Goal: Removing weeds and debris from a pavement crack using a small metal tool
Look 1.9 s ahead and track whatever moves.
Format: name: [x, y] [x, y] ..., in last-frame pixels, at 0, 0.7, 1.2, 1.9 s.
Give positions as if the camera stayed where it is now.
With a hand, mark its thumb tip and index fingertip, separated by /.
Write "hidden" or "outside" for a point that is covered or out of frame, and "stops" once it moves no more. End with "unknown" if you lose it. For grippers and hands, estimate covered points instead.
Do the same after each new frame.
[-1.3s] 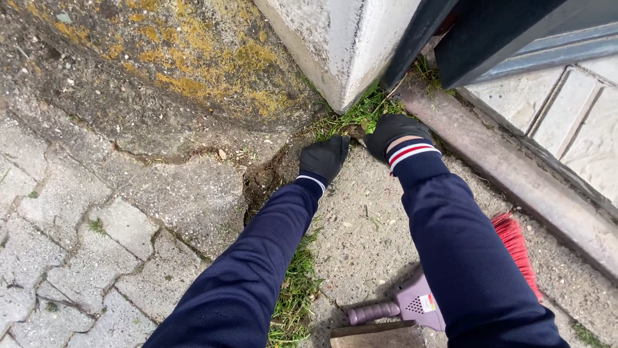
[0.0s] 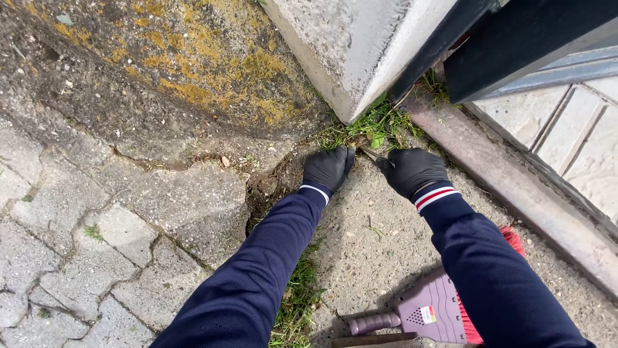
small metal knife: [375, 158] [378, 185] [370, 197] [367, 196]
left hand: [351, 151]/[339, 157] [350, 150]/[340, 156] [344, 154]/[333, 160] [349, 141]/[345, 132]
right hand: [385, 163]/[391, 163] [383, 199]/[387, 202] [373, 204]/[369, 220] [372, 203]/[366, 221]

